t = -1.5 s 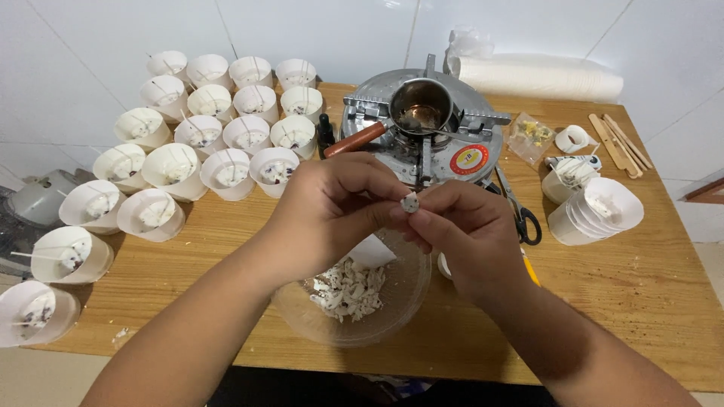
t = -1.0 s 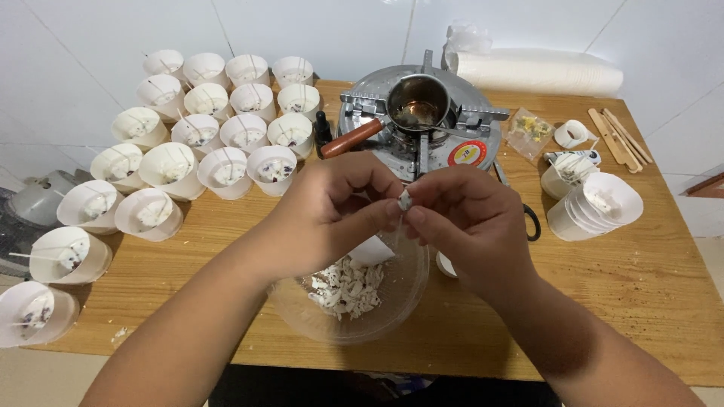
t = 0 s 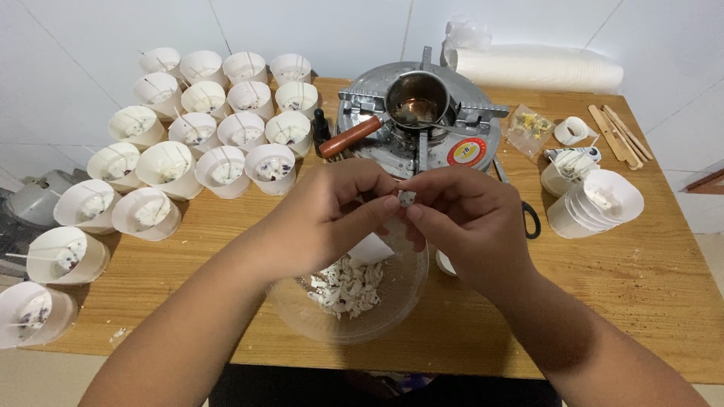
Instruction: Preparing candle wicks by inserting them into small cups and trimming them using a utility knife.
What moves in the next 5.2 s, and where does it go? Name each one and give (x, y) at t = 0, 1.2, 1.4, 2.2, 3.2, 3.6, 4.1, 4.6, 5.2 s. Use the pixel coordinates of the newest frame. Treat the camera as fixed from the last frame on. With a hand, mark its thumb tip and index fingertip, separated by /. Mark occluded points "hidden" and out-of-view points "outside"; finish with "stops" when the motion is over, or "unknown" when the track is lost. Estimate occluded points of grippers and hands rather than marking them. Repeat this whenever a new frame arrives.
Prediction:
white candle wick with metal tab: (405, 199) (398, 221) (397, 222) (366, 210) (387, 225) (351, 198) (355, 196) (374, 206) (374, 214)
knife with yellow handle: (514, 249) (514, 249) (514, 249) (514, 249) (514, 249) (514, 249) (514, 249) (532, 258) (640, 248)
left hand: (404, 205)/(403, 220) (396, 221)/(389, 246) (394, 224)/(382, 244) (363, 220)/(354, 233) (383, 238)/(366, 245) (342, 205)/(307, 222) (339, 203)/(313, 219) (375, 219)/(373, 223) (377, 217)/(380, 228)
right hand: (410, 209)/(406, 191) (405, 219)/(405, 218) (400, 221)/(403, 223) (393, 228)/(372, 232) (396, 230)/(395, 232) (391, 248)/(373, 263) (497, 240)/(516, 261) (525, 273)/(545, 276) (583, 288)/(607, 297)

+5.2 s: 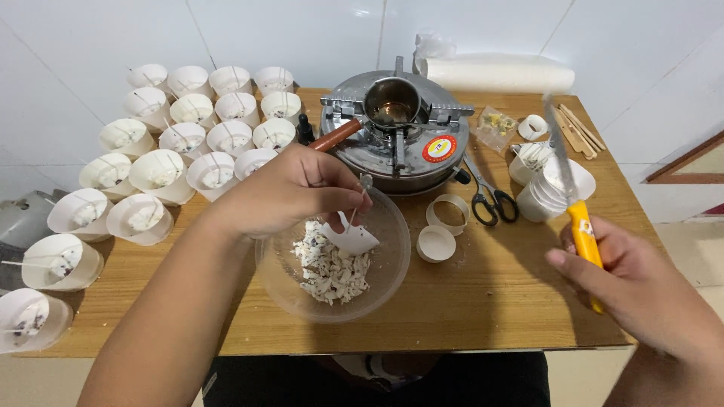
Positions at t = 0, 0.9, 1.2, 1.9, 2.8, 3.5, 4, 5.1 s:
white candle wick with metal tab: (360, 200) (369, 198) (370, 198) (371, 191) (317, 144) (323, 150) (325, 153) (348, 145)
knife with yellow handle: (576, 203) (409, 144) (415, 152) (425, 136) (448, 225) (432, 244) (440, 222) (336, 149)
left hand: (362, 202)/(366, 213) (373, 183)/(383, 196) (376, 183)/(384, 198) (378, 180)/(375, 193) (319, 131)/(325, 143) (327, 136)/(331, 153) (329, 138)/(333, 155) (343, 149)/(351, 157)
right hand: (548, 259)/(569, 265) (388, 201)/(390, 185) (385, 206)/(387, 188) (406, 184)/(416, 186) (455, 246)/(439, 249) (455, 262)/(434, 248) (441, 249)/(449, 244) (369, 189)/(361, 128)

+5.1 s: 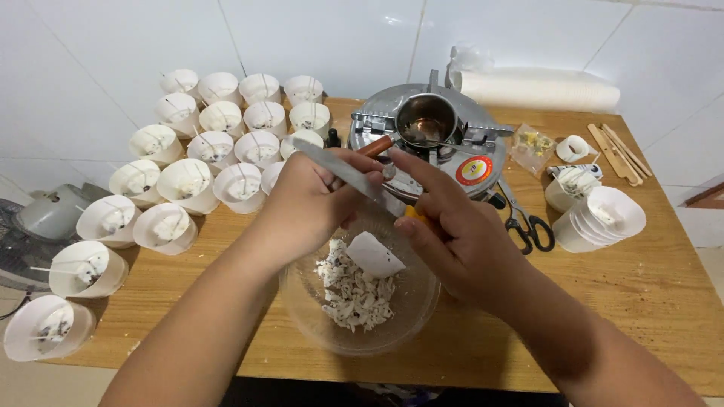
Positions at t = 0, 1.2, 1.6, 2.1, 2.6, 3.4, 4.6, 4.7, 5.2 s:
white candle wick with metal tab: (386, 173) hidden hidden hidden (398, 194) (350, 199) (349, 203) (354, 201) (365, 204)
knife with yellow handle: (390, 202) (402, 210) (401, 209) (405, 208) (406, 213) (420, 205) (421, 205) (415, 214) (415, 207)
left hand: (380, 178)/(387, 185) (382, 208)/(387, 223) (384, 210)/(383, 224) (388, 210)/(391, 222) (377, 207)/(381, 223) (393, 189)/(386, 209) (389, 193)/(383, 202) (389, 191)/(381, 204) (398, 193)/(390, 201)
right hand: (406, 221)/(400, 155) (413, 231)/(406, 171) (413, 230)/(407, 174) (418, 228)/(405, 174) (416, 232)/(399, 174) (432, 225)/(421, 163) (438, 229)/(417, 170) (432, 236)/(414, 171) (426, 225)/(409, 168)

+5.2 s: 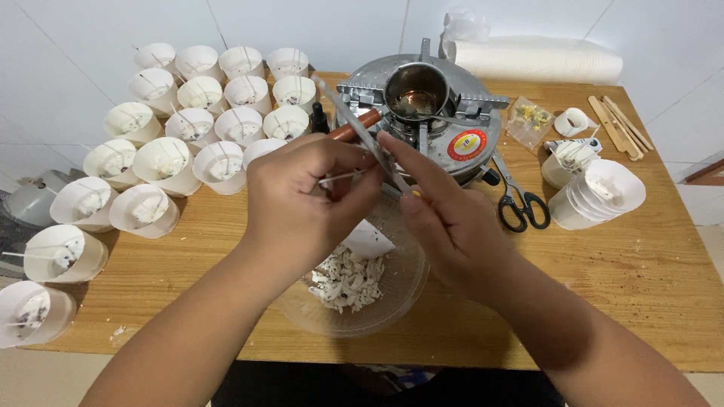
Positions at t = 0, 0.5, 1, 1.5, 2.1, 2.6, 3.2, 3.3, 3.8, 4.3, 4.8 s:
white candle wick with metal tab: (343, 176) (362, 183) (383, 188) (388, 203) (403, 208) (393, 196) (387, 183) (397, 177) (384, 181) (372, 192) (374, 194)
knife with yellow handle: (398, 180) (402, 175) (398, 178) (401, 184) (404, 184) (408, 180) (405, 183) (407, 179) (417, 174) (396, 181) (396, 181)
left hand: (378, 165)/(369, 173) (379, 160)/(389, 169) (382, 169)/(380, 172) (386, 170)/(375, 176) (386, 173)/(376, 179) (384, 170)/(376, 176) (379, 164)/(373, 177) (388, 176)/(378, 170) (378, 163)/(374, 166) (368, 156)/(370, 164) (374, 154)/(372, 162)
right hand: (409, 199)/(391, 138) (418, 193)/(394, 133) (413, 197)/(388, 140) (417, 208)/(393, 144) (418, 206)/(392, 145) (423, 201)/(393, 144) (424, 201)/(394, 141) (422, 197)/(392, 135) (432, 188)/(400, 129) (417, 202)/(384, 146) (415, 201)/(386, 142)

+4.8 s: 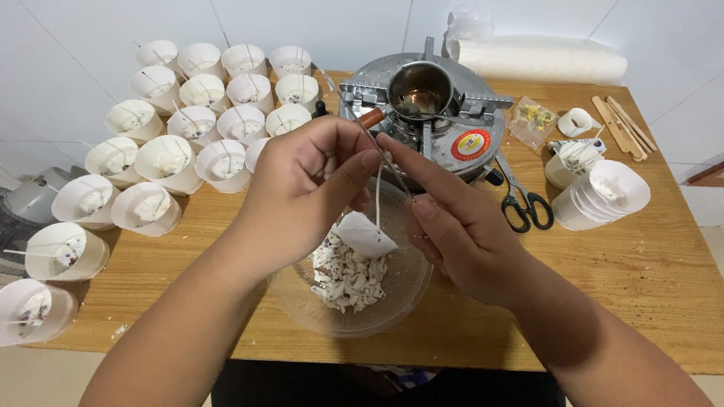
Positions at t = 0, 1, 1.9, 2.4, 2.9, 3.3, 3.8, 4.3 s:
white candle wick with metal tab: (378, 194) (380, 197) (381, 195) (375, 190) (375, 190) (380, 198) (369, 184) (368, 180)
left hand: (378, 154)/(376, 162) (378, 152)/(376, 166) (379, 154)/(375, 168) (380, 153)/(373, 174) (378, 149)/(377, 168) (379, 154)/(376, 173) (374, 147)/(373, 167) (369, 141)/(374, 159)

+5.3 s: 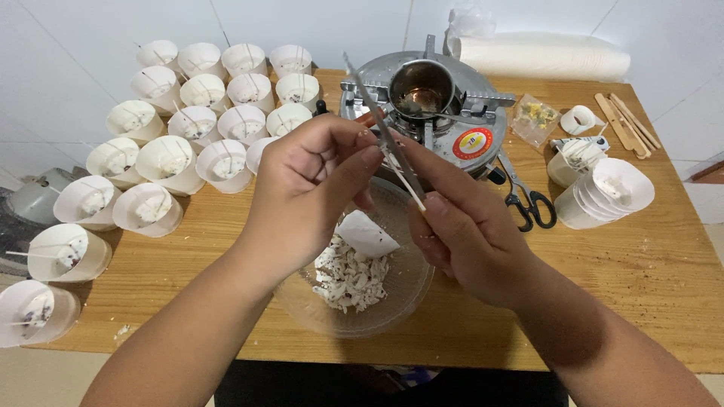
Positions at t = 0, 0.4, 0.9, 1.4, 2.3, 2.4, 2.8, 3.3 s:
left hand: (377, 155)/(377, 155) (379, 155)/(377, 158) (380, 160)/(377, 162) (371, 153)/(372, 158) (374, 156)/(367, 168) (378, 159)/(366, 168) (369, 156)/(367, 171) (362, 156)/(363, 174)

